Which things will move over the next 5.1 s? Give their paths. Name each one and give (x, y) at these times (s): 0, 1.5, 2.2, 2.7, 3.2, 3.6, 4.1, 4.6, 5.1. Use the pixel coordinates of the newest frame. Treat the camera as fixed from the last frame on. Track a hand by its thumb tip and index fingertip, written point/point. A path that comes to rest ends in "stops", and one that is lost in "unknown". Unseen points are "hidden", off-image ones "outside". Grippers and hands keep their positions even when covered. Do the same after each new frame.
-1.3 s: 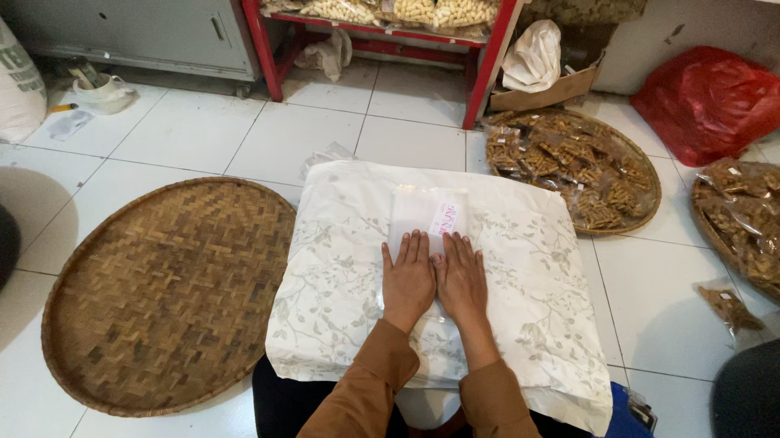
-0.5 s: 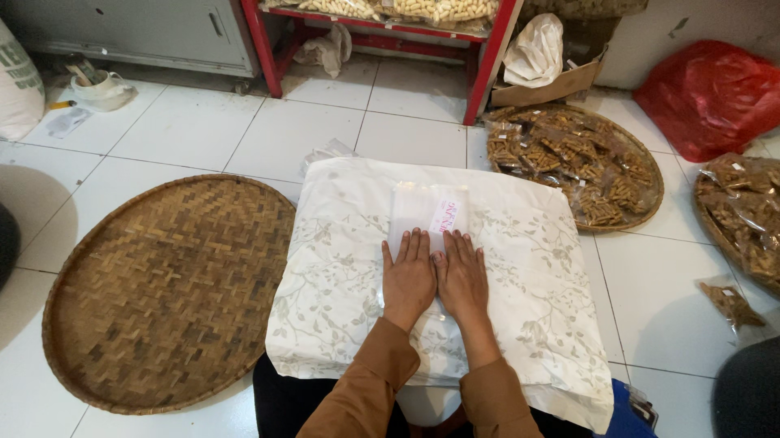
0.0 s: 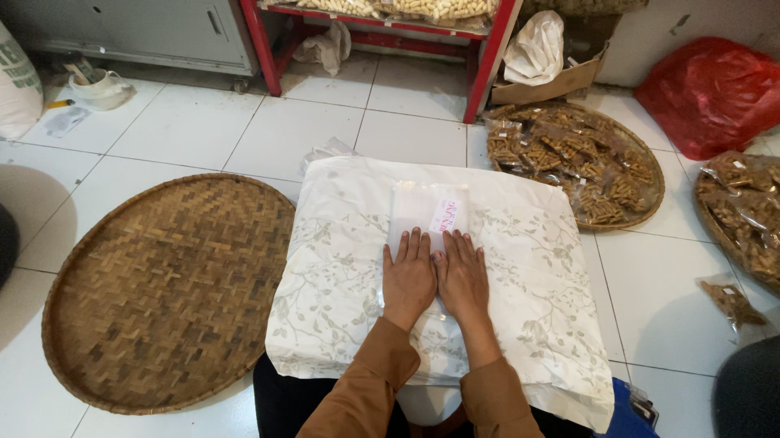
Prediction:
stack of clear plastic bags: (427, 241) (429, 256) (443, 255) (446, 280) (478, 310) (452, 299) (429, 292) (434, 279) (424, 272)
white paper label with pink writing: (447, 215) (431, 222) (445, 221) (438, 250) (440, 280) (414, 303) (410, 295) (424, 294) (421, 287)
left hand: (433, 254)/(425, 229) (412, 223)/(383, 213) (419, 242)/(411, 224) (417, 290)/(404, 261) (417, 335)/(425, 322) (444, 333)/(465, 323) (410, 352)/(421, 319) (405, 352)/(386, 284) (389, 329)/(393, 276)
right hand: (435, 245)/(444, 224) (443, 238)/(456, 212) (453, 233)/(446, 228) (458, 285)/(452, 260) (480, 294)/(462, 272) (438, 295)/(406, 274) (414, 262)/(380, 231) (453, 282)/(469, 255) (453, 271)/(458, 247)

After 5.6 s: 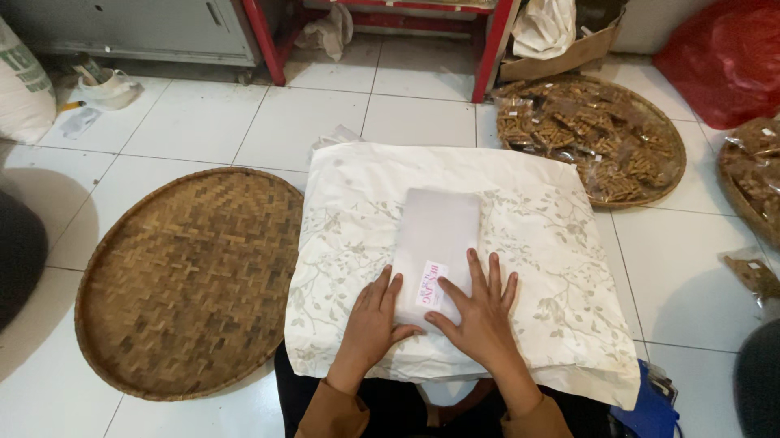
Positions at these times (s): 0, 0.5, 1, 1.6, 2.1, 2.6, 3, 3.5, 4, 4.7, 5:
white paper label with pink writing: (431, 285) (432, 285) (429, 322) (461, 408) stops
blue price label gun: (648, 402) (648, 402) (648, 402) (648, 402) (657, 400) (723, 391) (748, 365) (540, 291) (540, 301) (469, 362) (512, 362)
left hand: (420, 331)/(396, 274) (423, 330)/(398, 275) (415, 330)/(397, 277) (415, 314)/(394, 274) (411, 311)/(397, 285) (413, 315)/(402, 290) (443, 331)/(441, 305) (484, 363)/(481, 318) (484, 373)/(476, 362) (448, 361)/(449, 340) (444, 345)/(438, 316)
right hand: (429, 316)/(440, 279) (426, 310)/(442, 274) (411, 330)/(424, 287) (633, 397)/(660, 408) (611, 391)/(668, 435) (685, 406)/(675, 405) (652, 399)/(665, 370) (507, 352)/(529, 321) (500, 341)/(517, 329) (464, 380)/(483, 346) (473, 399)/(486, 355)

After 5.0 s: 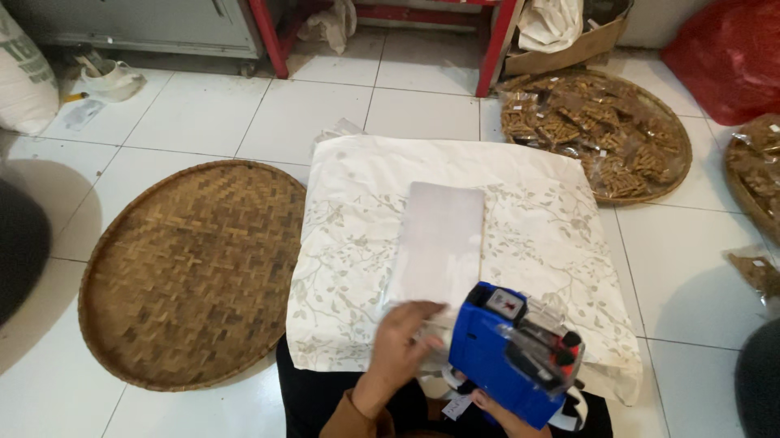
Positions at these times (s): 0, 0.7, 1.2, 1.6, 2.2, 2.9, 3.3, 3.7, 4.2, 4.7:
blue price label gun: (514, 355) (571, 331) (563, 307) (499, 266) (571, 280) (579, 277) (504, 252) (487, 244) (600, 271) (519, 252)
clear plastic bag: hidden hidden hidden hidden (438, 251) (232, 243) (253, 274) stops
clear plastic bag: hidden hidden hidden hidden hidden hidden hidden (439, 250) (363, 250) (228, 275)
left hand: (446, 338)/(441, 308) (422, 263)/(396, 242) (417, 259)/(395, 242) (415, 261)/(395, 244) (407, 258)/(391, 257) (213, 248)/(171, 255) (414, 260)/(394, 245) (409, 257)/(391, 256) (326, 247)/(335, 244) (404, 261)/(386, 244)
right hand: (474, 392)/(488, 348) (522, 362)/(519, 341) (512, 334)/(522, 305) (523, 308)/(524, 287) (610, 325)/(617, 308) (541, 316)/(544, 289) (523, 297)/(527, 276) (521, 282)/(527, 256) (589, 313)/(603, 295) (538, 293)/(541, 272)

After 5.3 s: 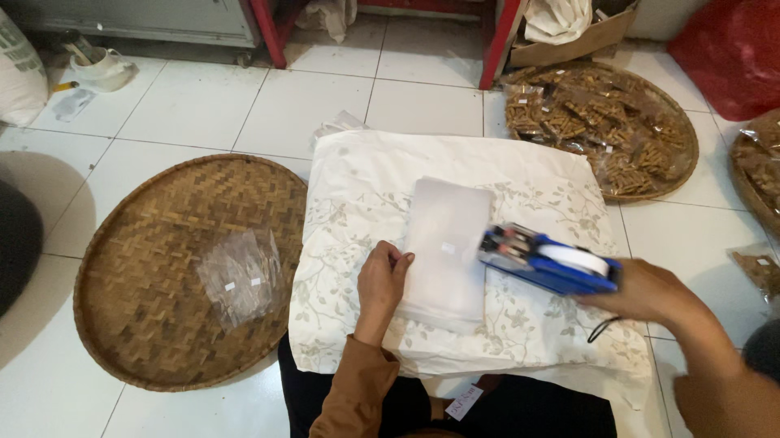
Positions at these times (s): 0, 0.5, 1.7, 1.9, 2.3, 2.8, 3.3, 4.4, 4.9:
blue price label gun: (548, 260) (648, 335) (560, 250) (566, 251) (524, 252) (509, 255) (592, 292) (480, 247) (578, 286)
clear plastic bag: (446, 249) (444, 249) (265, 229) (233, 241) (242, 263) (242, 263) (242, 263) hidden hidden
clear plastic bag: hidden hidden hidden hidden hidden (445, 251) (443, 250) (241, 309) (241, 309)
left hand: (411, 254)/(396, 259) (403, 249)/(396, 256) (250, 267)/(259, 266) (213, 276)/(186, 274) (413, 268)/(398, 256) (415, 266)/(398, 260) (396, 252)/(396, 264) (409, 260)/(394, 258) (399, 256)/(393, 263)
right hand: (581, 307)/(591, 292) (638, 380)/(654, 360) (570, 296)/(576, 265) (571, 297)/(576, 276) (542, 299)/(546, 273) (547, 294)/(552, 266) (610, 341)/(622, 324) (519, 287)/(522, 259) (598, 331)/(613, 306)

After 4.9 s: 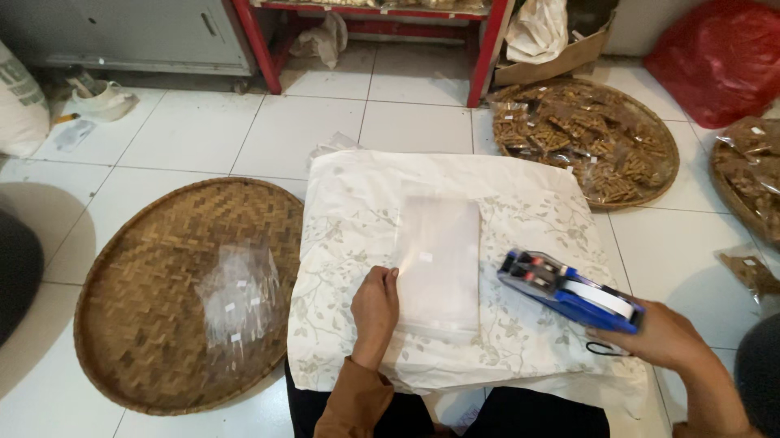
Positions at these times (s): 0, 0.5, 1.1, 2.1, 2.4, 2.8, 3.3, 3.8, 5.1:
blue price label gun: (568, 292) (560, 254) (498, 256) (617, 258) (559, 256) (475, 260) (574, 274) (527, 260) (630, 277)
clear plastic bag: (436, 263) (303, 255) (235, 297) hidden hidden hidden hidden hidden hidden
clear plastic bag: hidden hidden (437, 265) (247, 240) (242, 288) hidden hidden hidden hidden
clear plastic bag: hidden hidden hidden hidden hidden (440, 264) (382, 264) (232, 308) hidden
left hand: (394, 270)/(389, 276) (284, 269)/(293, 267) (383, 267)/(370, 254) (227, 268)/(190, 264) (378, 274)/(364, 265) (414, 275)/(392, 272) (360, 261)/(367, 257) (389, 271)/(373, 260) (401, 266)/(393, 268)
right hand: (588, 334)/(602, 310) (559, 300)/(573, 269) (519, 300)/(520, 268) (602, 303)/(613, 296) (570, 302)/(575, 271) (515, 295)/(514, 270) (590, 318)/(599, 303) (548, 302)/(551, 278) (616, 322)/(615, 306)

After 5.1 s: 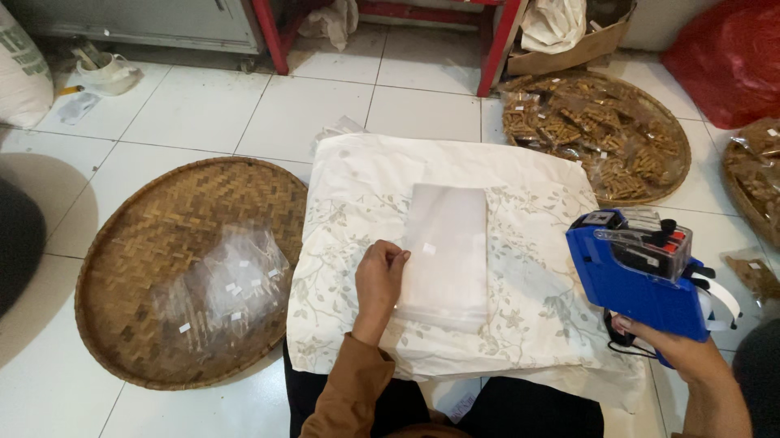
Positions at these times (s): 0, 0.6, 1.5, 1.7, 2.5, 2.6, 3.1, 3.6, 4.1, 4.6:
blue price label gun: (636, 274) (625, 263) (487, 252) (522, 257) (611, 266) (598, 258) (491, 254) (571, 280) (580, 283) (582, 263)
clear plastic bag: (442, 253) (386, 239) hidden hidden hidden hidden hidden hidden hidden hidden
clear plastic bag: hidden hidden (447, 253) (445, 250) (253, 243) (242, 268) hidden hidden hidden hidden
clear plastic bag: hidden hidden hidden hidden hidden hidden (446, 252) (443, 252) (431, 250) (240, 240)
left hand: (405, 252)/(397, 254) (335, 243)/(344, 237) (417, 261)/(399, 258) (417, 259)/(399, 262) (246, 247)/(211, 240) (307, 251)/(292, 237) (421, 263)/(401, 257) (409, 257)/(400, 263) (392, 252)/(397, 246) (233, 256)/(192, 251)
right hand: (619, 318)/(619, 303) (605, 309)/(611, 289) (528, 285)/(531, 263) (557, 296)/(562, 267) (604, 312)/(614, 286) (590, 298)/(602, 274) (525, 292)/(527, 264) (601, 326)/(616, 302) (604, 330)/(619, 306) (596, 307)/(603, 281)

